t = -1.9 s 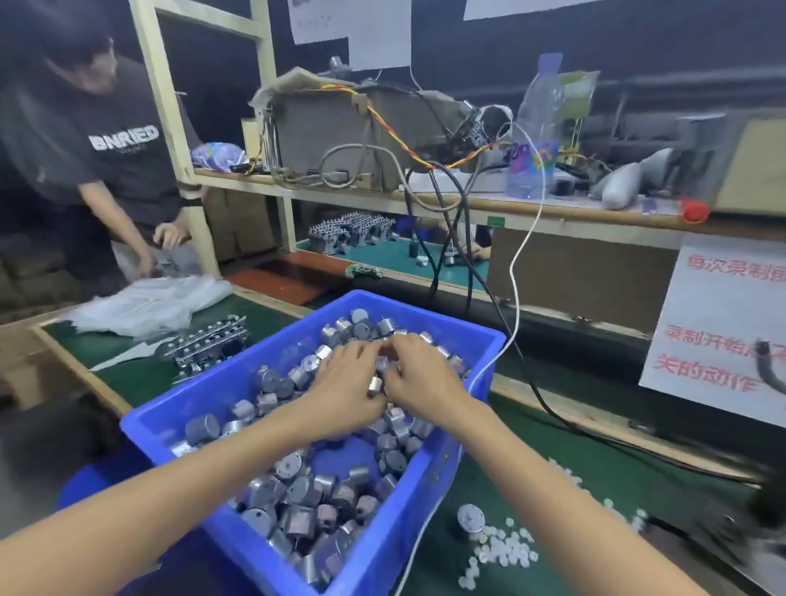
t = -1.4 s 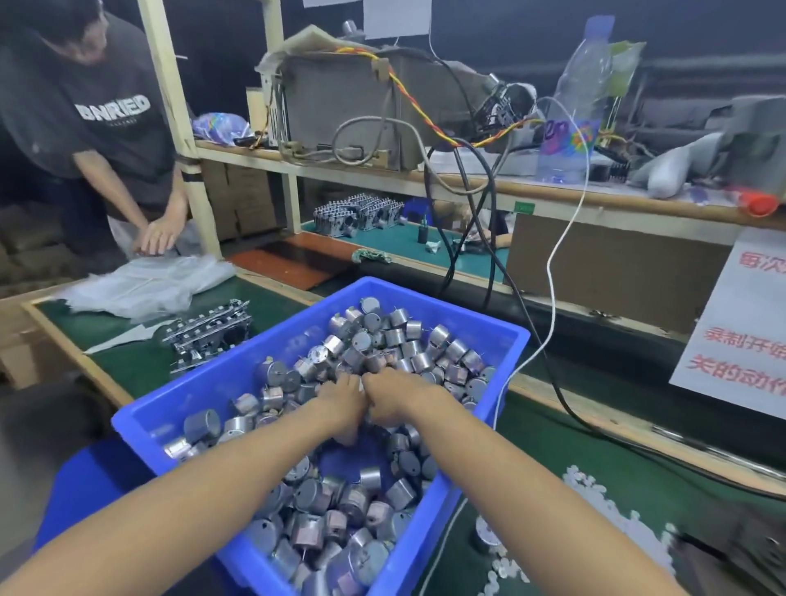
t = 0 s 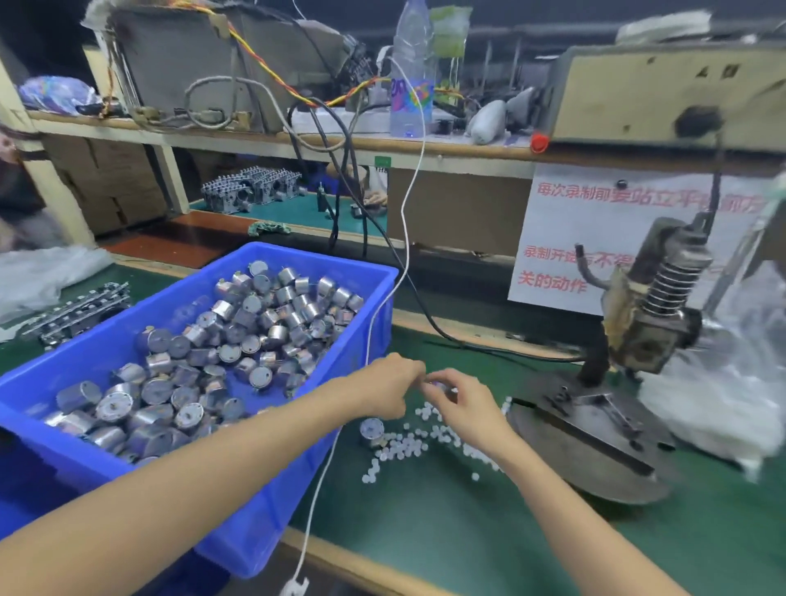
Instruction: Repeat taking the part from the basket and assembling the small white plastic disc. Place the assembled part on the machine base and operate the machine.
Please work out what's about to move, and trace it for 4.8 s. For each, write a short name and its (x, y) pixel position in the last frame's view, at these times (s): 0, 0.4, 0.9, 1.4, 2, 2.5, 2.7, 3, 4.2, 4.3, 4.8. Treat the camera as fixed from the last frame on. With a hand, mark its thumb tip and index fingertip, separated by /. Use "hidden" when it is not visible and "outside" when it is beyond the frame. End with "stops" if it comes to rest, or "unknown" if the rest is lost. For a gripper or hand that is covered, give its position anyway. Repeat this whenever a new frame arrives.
small silver cylindrical motor: (436, 386) (487, 442) (470, 446) (467, 451) (464, 456) (455, 458) (455, 458) (453, 461) (466, 453) (467, 452) (463, 457)
left hand: (396, 395)/(412, 384) (425, 435)/(432, 435) (459, 477)/(462, 464) (444, 479)/(460, 432) (448, 469)/(463, 437) (416, 467)/(452, 434) (416, 469)/(454, 437) (419, 473)/(457, 440) (454, 472)/(458, 465) (438, 466)/(453, 458) (420, 460)/(444, 445)
right hand: (422, 386)/(422, 380) (471, 442)/(470, 428) (467, 447)/(467, 435) (459, 459)/(463, 456) (457, 459)/(459, 457) (457, 467)/(454, 455) (458, 467)/(454, 455) (459, 470)/(453, 459) (462, 458)/(467, 455) (461, 457)/(465, 452) (456, 460)/(463, 459)

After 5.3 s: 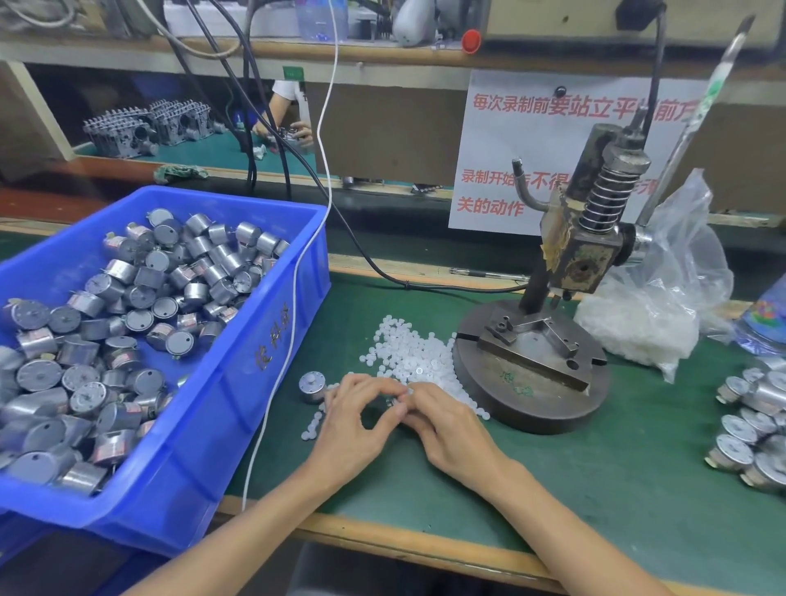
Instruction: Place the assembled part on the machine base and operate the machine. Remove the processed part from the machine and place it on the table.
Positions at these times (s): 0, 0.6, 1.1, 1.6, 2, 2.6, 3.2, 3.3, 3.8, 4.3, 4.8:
small silver cylindrical motor: (400, 403) (423, 380) (539, 346) (538, 331) (540, 331) (539, 331) (551, 346) (593, 372) outside outside hidden
metal hand press lever: (696, 120) (696, 120) (696, 120) (696, 120) outside (780, 188) (698, 125) stops
left hand: (410, 401)/(412, 393) (400, 410)/(431, 366) (552, 357)/(531, 336) (555, 339)/(538, 317) (554, 340)/(540, 320) (555, 337)/(541, 316) (566, 359)/(553, 332) (611, 394)/(597, 363) outside outside (677, 314)/(670, 294)
right hand: (405, 408)/(401, 403) (419, 377)/(417, 382) (556, 358)/(548, 347) (753, 157)/(781, 125) outside outside (632, 382)/(622, 365) (638, 406)/(624, 390) outside outside (723, 323)/(715, 303)

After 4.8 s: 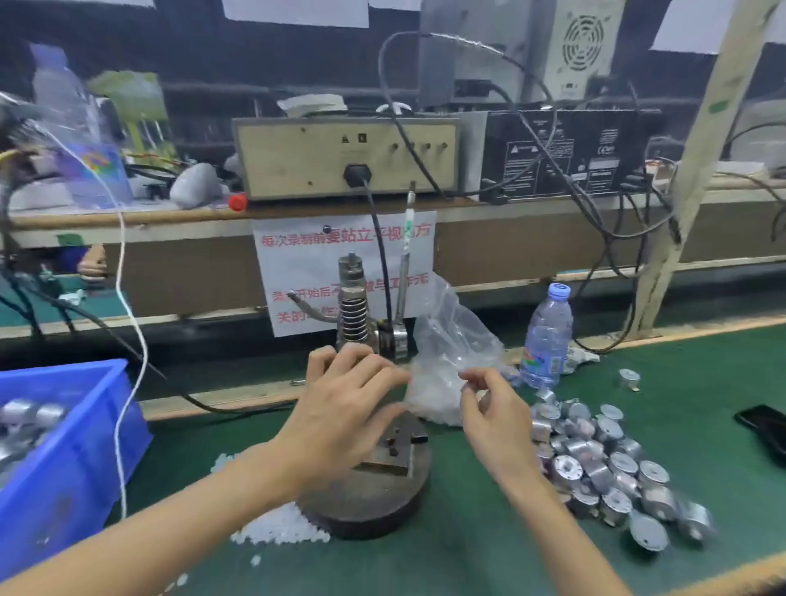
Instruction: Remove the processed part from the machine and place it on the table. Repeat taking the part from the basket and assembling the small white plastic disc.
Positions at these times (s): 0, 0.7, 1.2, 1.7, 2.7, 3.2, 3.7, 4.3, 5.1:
small silver cylindrical motor: hidden hidden hidden hidden (232, 455) (253, 514) (245, 552) (232, 565) (221, 574)
left hand: (405, 402)/(405, 384) outside outside outside (194, 499)/(207, 481) (224, 518)/(225, 519) (223, 585)/(220, 584) outside/(209, 551) (201, 570)/(204, 572)
right hand: (466, 387)/(456, 374) outside outside outside (212, 466)/(225, 442) (239, 516)/(239, 489) (241, 553)/(238, 538) (229, 564)/(226, 552) (226, 587)/(210, 568)

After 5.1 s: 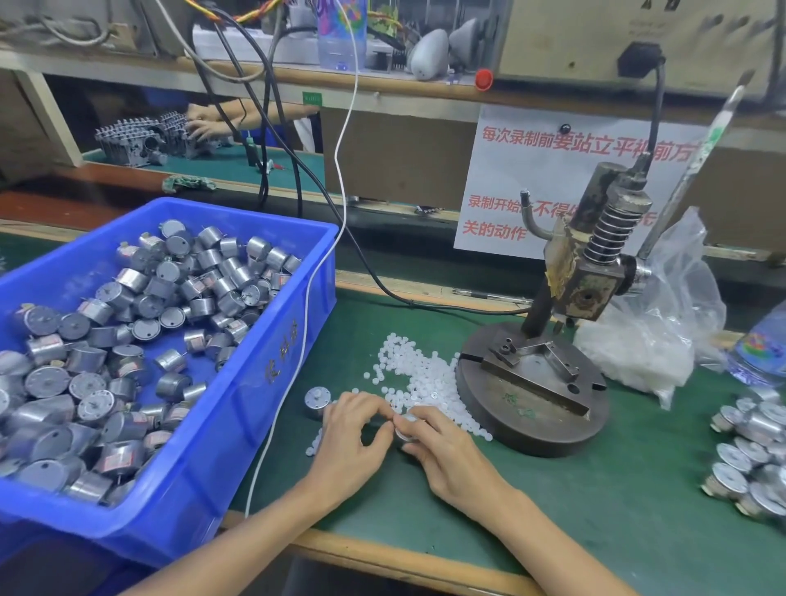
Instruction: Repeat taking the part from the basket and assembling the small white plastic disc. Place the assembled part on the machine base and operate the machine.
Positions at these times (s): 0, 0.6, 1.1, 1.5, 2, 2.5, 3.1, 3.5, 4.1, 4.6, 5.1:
small silver cylindrical motor: (405, 428) (465, 404) (541, 361) (541, 354) (541, 354) (541, 354) (691, 401) outside hidden hidden hidden
metal hand press lever: (696, 162) (696, 162) (696, 162) (696, 162) (778, 261) (700, 167) stops
left hand: (395, 419)/(396, 421) (450, 429)/(466, 380) (550, 370)/(530, 348) (556, 362)/(538, 337) (553, 362)/(537, 341) (554, 362)/(540, 338) (701, 416)/(688, 391) outside outside (671, 331)/(689, 312) (364, 281)/(378, 258)
right hand: (409, 439)/(396, 420) (466, 372)/(460, 393) (557, 368)/(553, 361) (730, 213)/(717, 196) (764, 231)/(741, 258) (656, 273)/(659, 242) (752, 373)/(744, 369) outside outside (691, 333)/(674, 322) (392, 275)/(381, 278)

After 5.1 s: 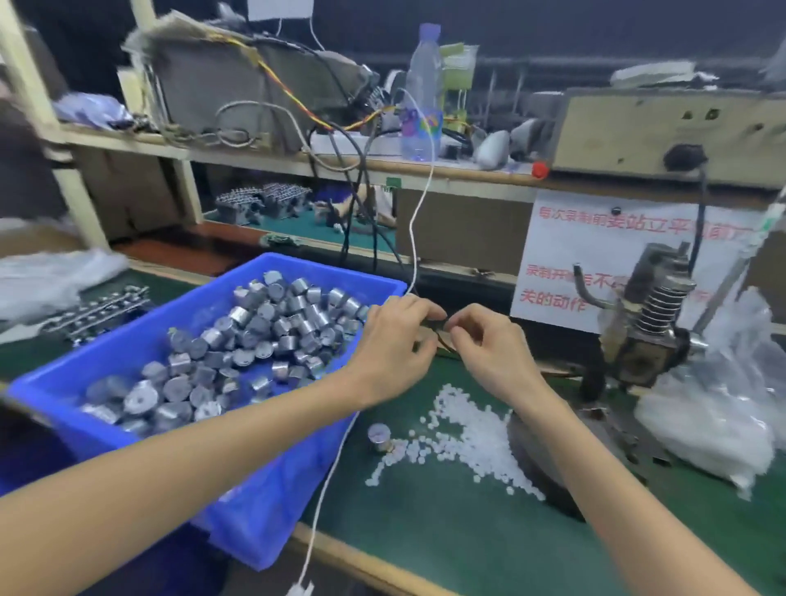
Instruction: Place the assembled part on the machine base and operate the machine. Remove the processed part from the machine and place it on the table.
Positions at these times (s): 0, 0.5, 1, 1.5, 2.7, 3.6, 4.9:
small silver cylindrical motor: hidden hidden hidden (335, 303) (506, 481) stops
left hand: (429, 331)/(442, 313) (275, 365)/(275, 352) (267, 391)/(257, 384) (331, 325)/(331, 302) (476, 464)/(474, 463) (474, 487)/(487, 481) (479, 495)/(487, 493)
right hand: (453, 329)/(444, 331) (296, 329)/(295, 334) (304, 339)/(305, 341) (316, 307)/(329, 297) (498, 501)/(510, 486) (497, 493)/(491, 477) (501, 489)/(494, 466)

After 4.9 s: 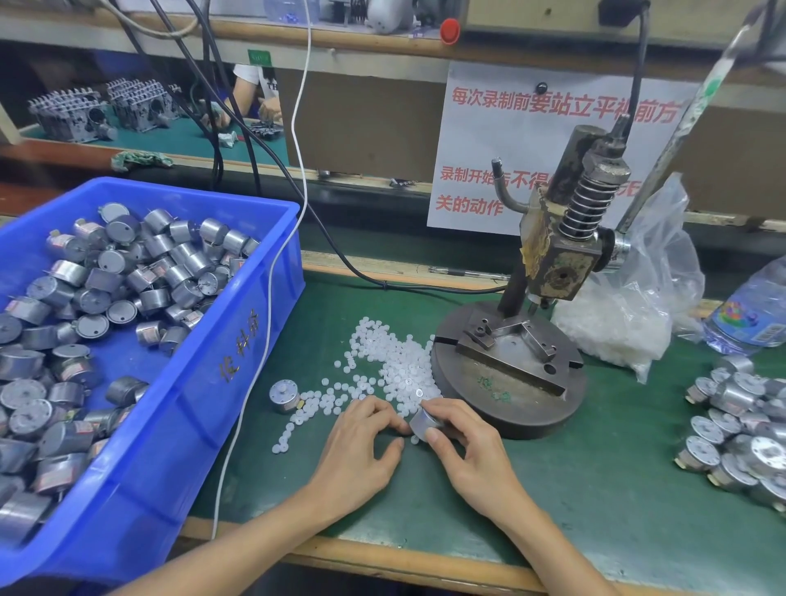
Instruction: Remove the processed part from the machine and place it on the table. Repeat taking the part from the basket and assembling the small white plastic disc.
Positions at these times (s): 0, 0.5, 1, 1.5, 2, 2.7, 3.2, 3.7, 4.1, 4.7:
small silver cylindrical motor: (425, 423) (423, 425) (416, 432) (420, 429) (484, 398) (522, 338) (526, 338) (528, 337) (529, 335) (522, 336)
metal hand press lever: (688, 120) (688, 120) (688, 120) (688, 120) (688, 120) (688, 120) (681, 129) outside (777, 207) (679, 129)
left hand: (404, 435)/(412, 433) (403, 434)/(411, 433) (402, 436)/(407, 426) (402, 437)/(409, 425) (492, 386)/(503, 385) (526, 325)/(534, 323) (529, 326)/(537, 326) (531, 328)/(533, 322) (531, 328)/(534, 322) (534, 343)/(531, 326)
right hand: (426, 426)/(417, 406) (425, 430)/(417, 409) (417, 437)/(404, 415) (422, 433)/(412, 416) (493, 360)/(459, 387) (532, 343)/(527, 336) (736, 54)/(734, 42) outside outside (599, 308)/(600, 288)

